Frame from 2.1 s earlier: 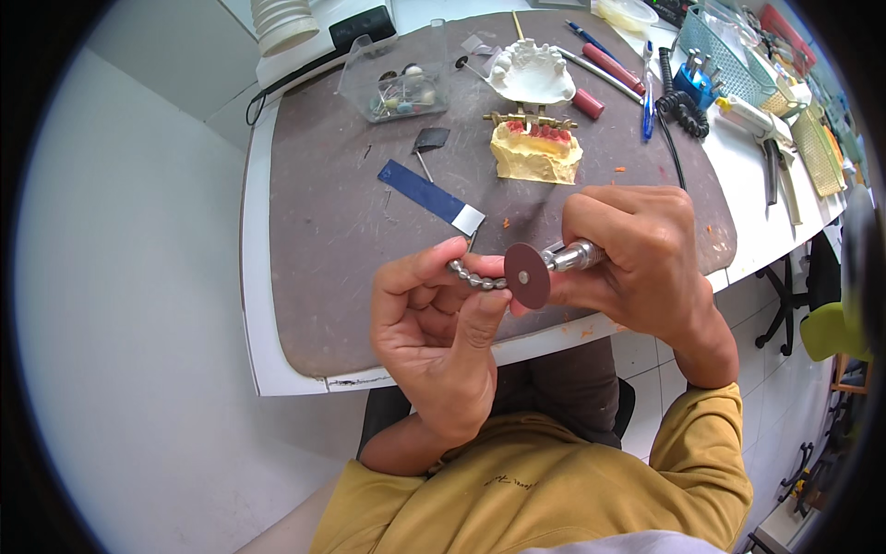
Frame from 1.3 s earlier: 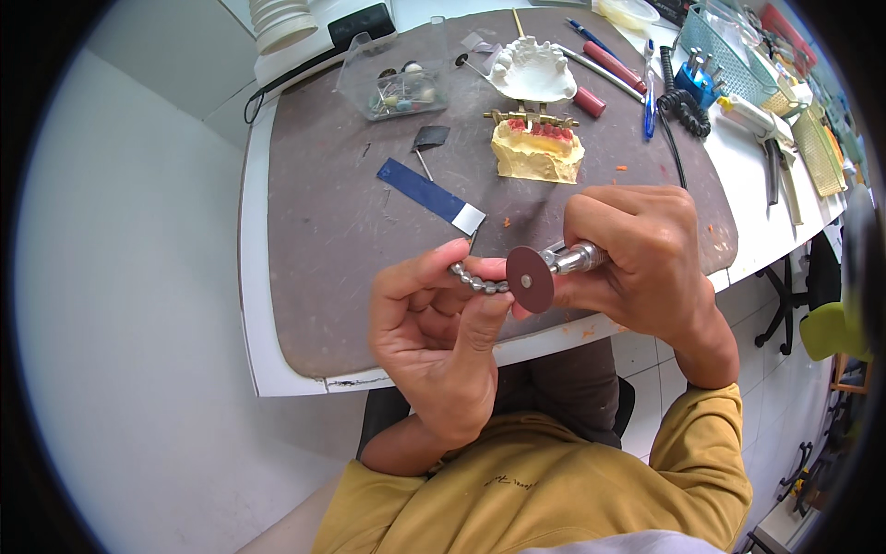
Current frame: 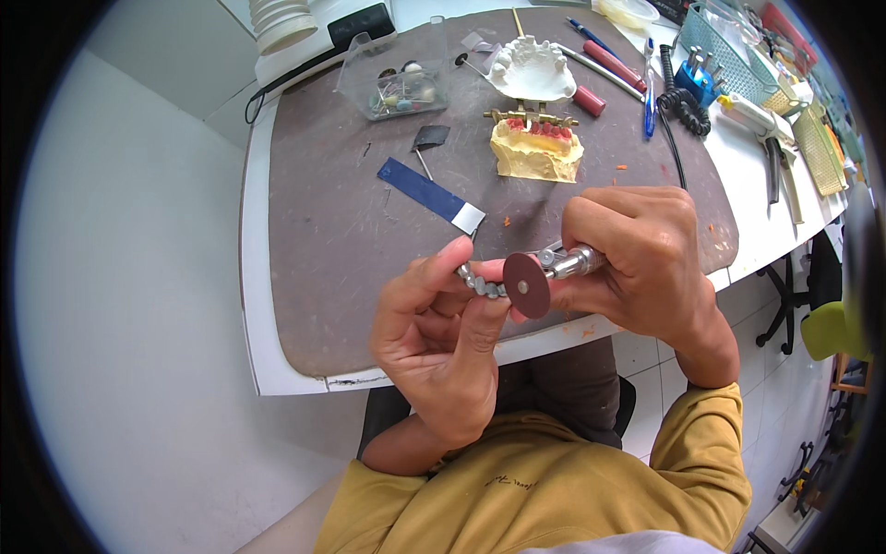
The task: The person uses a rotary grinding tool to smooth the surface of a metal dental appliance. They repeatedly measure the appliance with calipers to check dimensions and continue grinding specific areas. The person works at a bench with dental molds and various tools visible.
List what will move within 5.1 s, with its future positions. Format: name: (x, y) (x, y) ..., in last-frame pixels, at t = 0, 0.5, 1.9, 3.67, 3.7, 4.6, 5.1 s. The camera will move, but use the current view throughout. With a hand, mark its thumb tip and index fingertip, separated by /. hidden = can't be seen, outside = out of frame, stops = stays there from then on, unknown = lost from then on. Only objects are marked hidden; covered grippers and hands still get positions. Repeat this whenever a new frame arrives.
left hand: (491, 310)/(434, 241) (491, 309)/(434, 241) (498, 301)/(449, 242) (499, 309)/(444, 251) (498, 309)/(445, 252) (494, 309)/(442, 256) (498, 312)/(441, 259)

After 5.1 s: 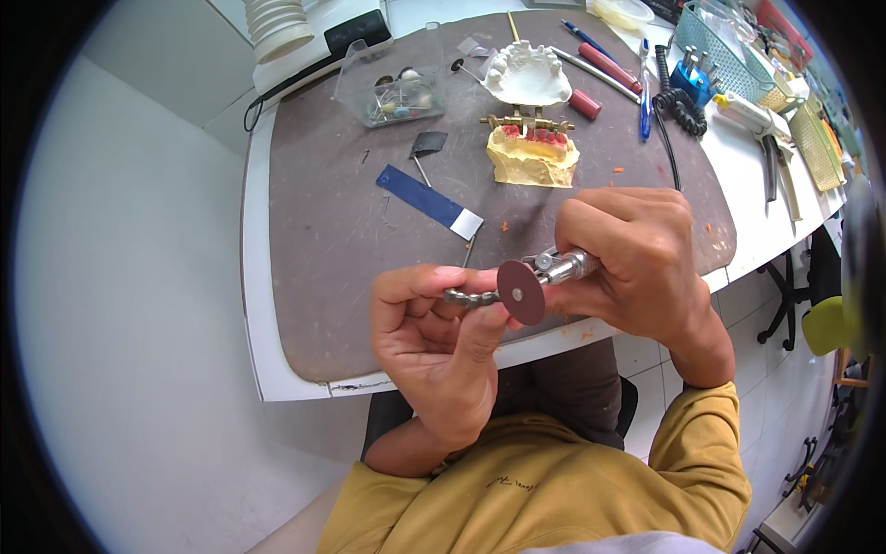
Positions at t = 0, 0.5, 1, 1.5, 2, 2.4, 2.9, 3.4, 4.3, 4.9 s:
left hand: (496, 318)/(439, 266) (499, 319)/(445, 267) (495, 317)/(441, 257) (487, 310)/(443, 247) (482, 311)/(445, 249) (489, 314)/(448, 250) (493, 314)/(450, 248) (493, 314)/(445, 246) (497, 313)/(447, 248) (496, 318)/(441, 244)

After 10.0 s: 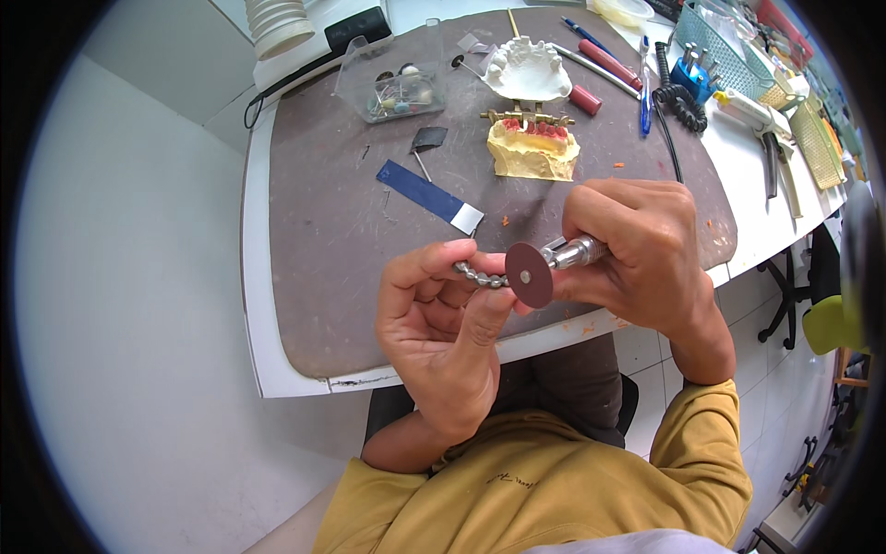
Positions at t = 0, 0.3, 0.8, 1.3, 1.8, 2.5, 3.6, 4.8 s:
metal dental bridge: (480, 277) (482, 278) (480, 279) (481, 282) (465, 256) (469, 260) (470, 264) (474, 265)
rotary grinding handpiece with disc: (586, 251) (587, 249) (588, 247) (589, 249) (628, 215) (584, 240) stops
left hand: (502, 303)/(453, 240) (501, 307)/(451, 243) (504, 305)/(452, 245) (506, 308)/(454, 248) (471, 273)/(438, 236) (480, 288)/(435, 214) (486, 296)/(442, 224) (491, 293)/(442, 224)
right hand: (527, 300)/(584, 239) (529, 299)/(586, 237) (527, 302)/(588, 237) (529, 300)/(583, 234) (555, 268)/(629, 217) (522, 297)/(596, 237) stops

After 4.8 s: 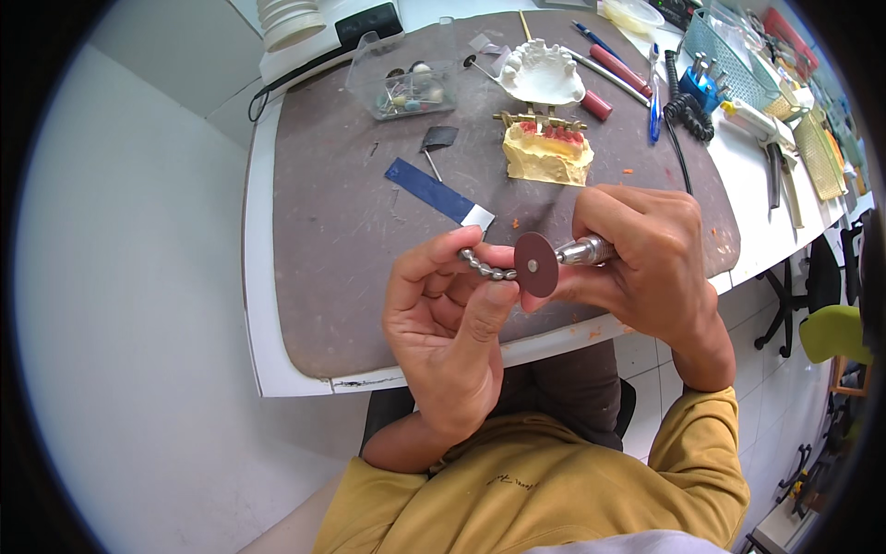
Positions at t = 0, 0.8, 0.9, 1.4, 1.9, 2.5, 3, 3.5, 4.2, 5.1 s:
metal dental bridge: (486, 269) (487, 266) (486, 267) (488, 270) (485, 255) (477, 258) (482, 253) (486, 248) (495, 249) (471, 246)
rotary grinding handpiece with disc: (592, 251) (590, 254) (589, 254) (595, 253) (666, 196) (672, 151) (668, 166) (662, 162) (675, 167) (675, 167)
metal calipers: (593, 263) (593, 263) (593, 263) (593, 263) (593, 263) (593, 263) (593, 263) (593, 263) (588, 270) (559, 299)
left hand: (503, 297)/(454, 225) (503, 304)/(460, 223) (503, 304)/(460, 223) (506, 303)/(461, 231) (489, 271)/(455, 222) (487, 276)/(454, 229) (491, 270)/(460, 222) (494, 263)/(467, 223) (485, 264)/(466, 215) (462, 259)/(441, 214)
right hand: (529, 301)/(603, 243) (533, 304)/(601, 245) (533, 304)/(601, 245) (535, 304)/(602, 245) (588, 242)/(651, 194) (657, 147)/(658, 134) (651, 160)/(655, 145) (648, 159)/(651, 145) (610, 281)/(620, 235) (571, 264)/(548, 318)

